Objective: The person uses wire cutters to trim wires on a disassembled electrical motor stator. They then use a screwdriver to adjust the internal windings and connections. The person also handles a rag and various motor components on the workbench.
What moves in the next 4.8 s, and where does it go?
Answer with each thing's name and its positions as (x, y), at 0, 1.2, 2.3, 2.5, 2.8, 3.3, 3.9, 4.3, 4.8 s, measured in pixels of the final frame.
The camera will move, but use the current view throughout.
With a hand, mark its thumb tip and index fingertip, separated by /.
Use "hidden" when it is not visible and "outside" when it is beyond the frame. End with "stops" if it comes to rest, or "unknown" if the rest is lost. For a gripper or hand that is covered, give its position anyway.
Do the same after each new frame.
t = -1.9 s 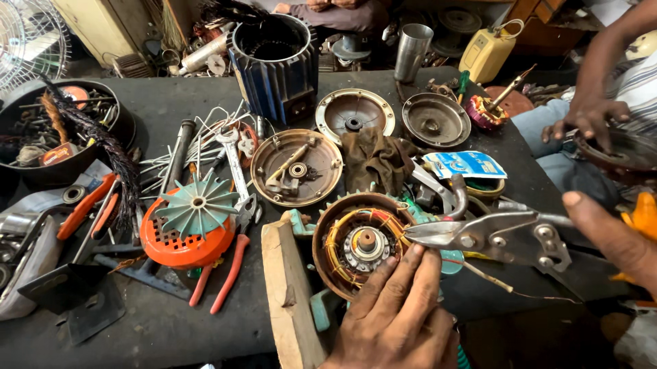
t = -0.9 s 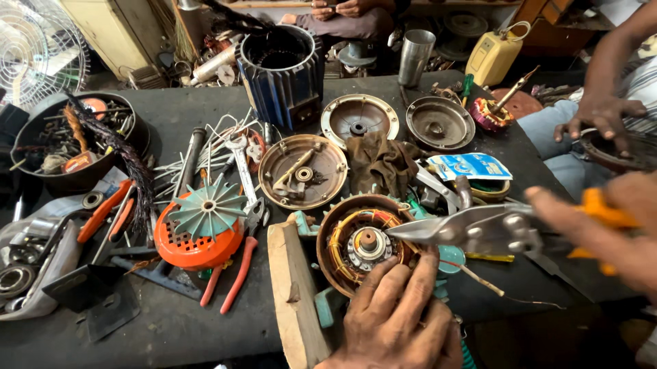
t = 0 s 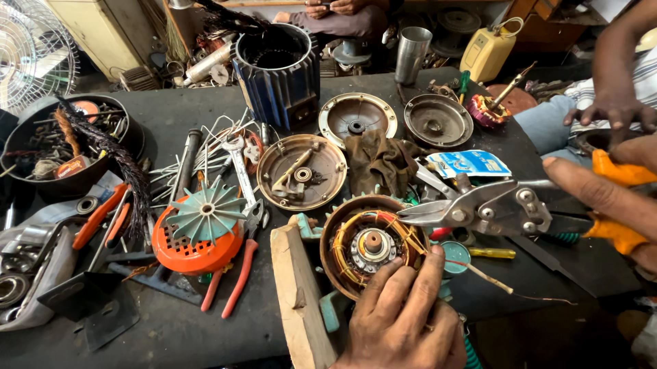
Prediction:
metal snips with orange handles: (521, 208) (521, 193) (508, 175) (509, 178) (520, 159) (559, 218) (527, 257) (571, 281) (571, 281)
open teal motor with copper windings on a wooden base: (373, 246) (375, 246) (376, 248) (375, 247) (375, 248) (375, 248) (394, 270) (380, 263) (374, 264)
left hand: (444, 309)/(430, 310) (449, 304)/(432, 314) (453, 308)/(430, 318) (447, 304)/(431, 312) (451, 314)/(428, 317) (456, 320)/(437, 317) (374, 355)/(364, 289) (374, 310)/(403, 219) (371, 305)/(402, 229)
right hand: (611, 216)/(562, 172) (552, 138)/(541, 88) (528, 133)/(529, 73) (527, 136)/(530, 73) (533, 143)/(543, 76) (560, 254)/(578, 194) (503, 276)/(528, 209) (514, 273)/(525, 227) (433, 250)/(439, 235)

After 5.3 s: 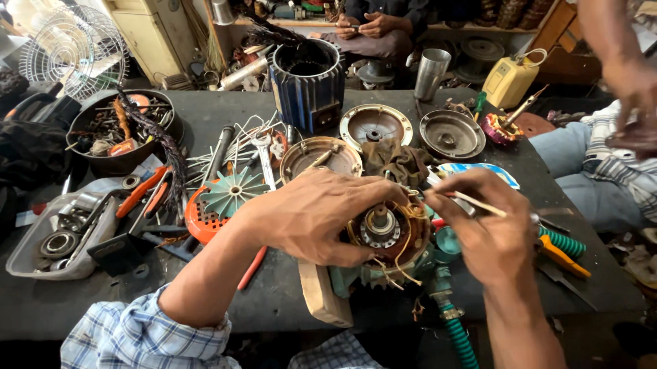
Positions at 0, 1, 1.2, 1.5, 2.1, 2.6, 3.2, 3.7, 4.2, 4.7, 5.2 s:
metal snips with orange handles: (549, 250) (549, 250) (549, 250) (549, 250) (559, 241) (569, 221) (534, 206) (527, 196) (523, 192) (522, 201) (514, 197)
open teal motor with copper windings on a wooden base: (380, 225) (390, 223) (391, 223) (392, 219) (391, 225) (389, 224) (384, 222) stops
left hand: (368, 258)/(398, 197) (380, 334)/(396, 287) (378, 344)/(392, 288) (382, 341)/(397, 283) (383, 347)/(398, 292) (384, 342)/(394, 285) (381, 342)/(393, 287) (382, 339)/(391, 287) (385, 336)/(396, 283) (392, 339)/(397, 288) (392, 342)/(397, 294)
right hand: (429, 200)/(438, 191) (446, 271)/(440, 264) (457, 281)/(453, 273) (534, 279)/(567, 244) (544, 289)/(577, 234) (607, 249)/(579, 187) (610, 218)/(553, 172) (597, 234)/(555, 176) (608, 226)/(556, 171) (601, 245)/(562, 187) (584, 240)/(560, 190)

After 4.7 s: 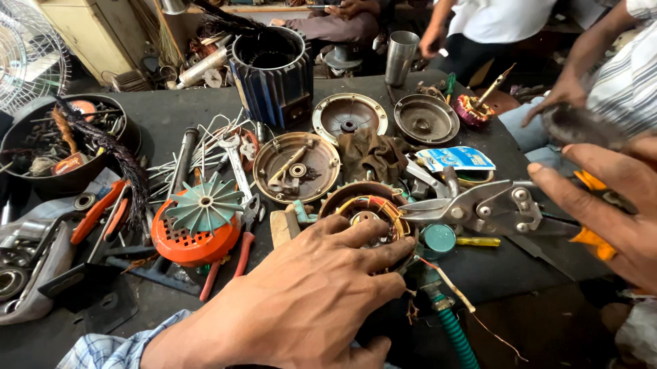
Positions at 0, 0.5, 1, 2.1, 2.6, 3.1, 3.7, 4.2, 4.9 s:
metal snips with orange handles: (515, 208) (507, 203) (513, 219) (488, 190) (480, 202) (498, 211) (519, 242) (573, 221) (585, 285)
open teal motor with copper windings on a wooden base: (364, 222) (364, 224) (368, 223) (363, 224) (366, 222) (366, 222) (365, 226) (371, 228) (385, 239)
left hand: (384, 349)/(383, 292) (384, 352)/(384, 298) (377, 344)/(386, 289) (378, 346)/(384, 294) (379, 341)/(384, 291) (382, 344)/(385, 290) (373, 352)/(379, 294) (379, 348)/(394, 287) (386, 286)/(382, 263)
right hand: (572, 222)/(534, 170) (556, 219)/(532, 172) (553, 242)/(541, 195) (560, 165)/(529, 145) (570, 232)/(545, 191) (577, 232)/(545, 198) (588, 233)/(531, 196) (553, 242)/(562, 185) (489, 270)/(511, 217)

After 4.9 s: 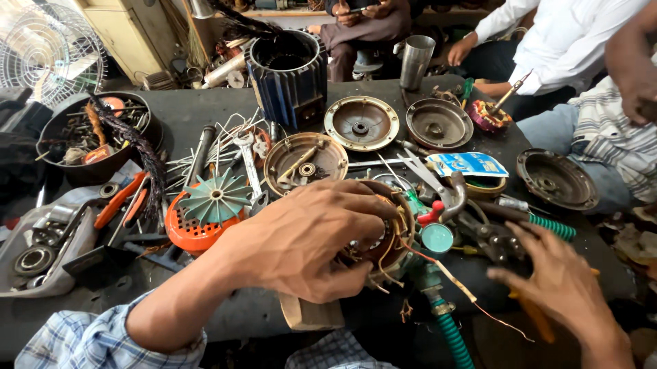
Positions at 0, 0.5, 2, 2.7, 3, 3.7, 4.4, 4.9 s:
yellow-handled screwdriver: (469, 249) (469, 249) (469, 249) (469, 249) (469, 249) (469, 249) (508, 236) (408, 212)
left hand: (362, 269)/(362, 248) (359, 273)/(369, 251) (351, 216)/(353, 191) (378, 199)/(376, 153) (389, 186)/(388, 175) (387, 171)/(388, 162) stops
right hand: (488, 273)/(513, 220) (396, 216)/(396, 194) (377, 211)/(377, 183) (398, 191)/(387, 155) (440, 161)/(439, 130) (484, 259)/(479, 240) (518, 242)/(507, 217) (420, 229)/(426, 205)

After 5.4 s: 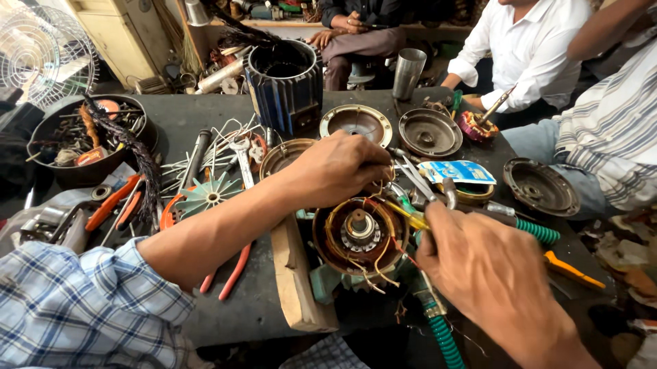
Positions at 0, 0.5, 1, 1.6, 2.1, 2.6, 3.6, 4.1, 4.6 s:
yellow-handled screwdriver: (411, 218) (411, 217) (499, 213) (465, 246) (404, 244) (413, 237) (465, 240) (467, 229) (455, 251)
left hand: (390, 173)/(389, 163) (381, 167)/(384, 157) (395, 176)/(400, 167) (390, 177)/(402, 167) (386, 180)/(398, 167) (385, 181)/(396, 167) (399, 185)/(411, 179) (382, 170)/(390, 165) (410, 177)/(425, 170)
right hand: (425, 233)/(437, 217) (419, 230)/(417, 199) (496, 217)/(498, 194) (459, 251)/(476, 229) (402, 254)/(414, 234) (413, 240)/(424, 222) (471, 250)/(481, 228) (473, 237)/(470, 218) (524, 315)/(557, 258)

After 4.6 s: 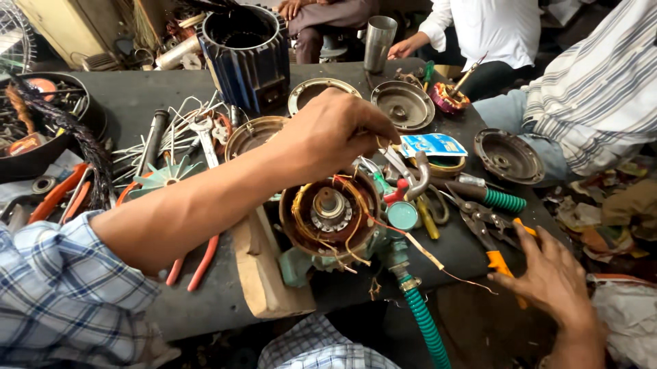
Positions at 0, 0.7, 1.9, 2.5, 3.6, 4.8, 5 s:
metal snips with orange handles: (493, 234) (497, 226) (457, 192) (442, 222) (494, 226) (450, 199) (450, 199)
yellow-handled screwdriver: (426, 217) (426, 217) (426, 217) (426, 217) (426, 217) (490, 196) (452, 218)
left hand: (376, 145)/(392, 137) (373, 146)/(391, 132) (373, 148)/(393, 137) (374, 140)/(390, 130) (251, 104)/(261, 93) (305, 158)/(307, 154) (306, 159)/(309, 155)
right hand: (491, 275)/(521, 219) (456, 236)/(461, 204) (487, 237)/(475, 162) (461, 262)/(448, 205) (483, 266)/(521, 221) (530, 227)/(527, 219) (504, 224)/(498, 213)

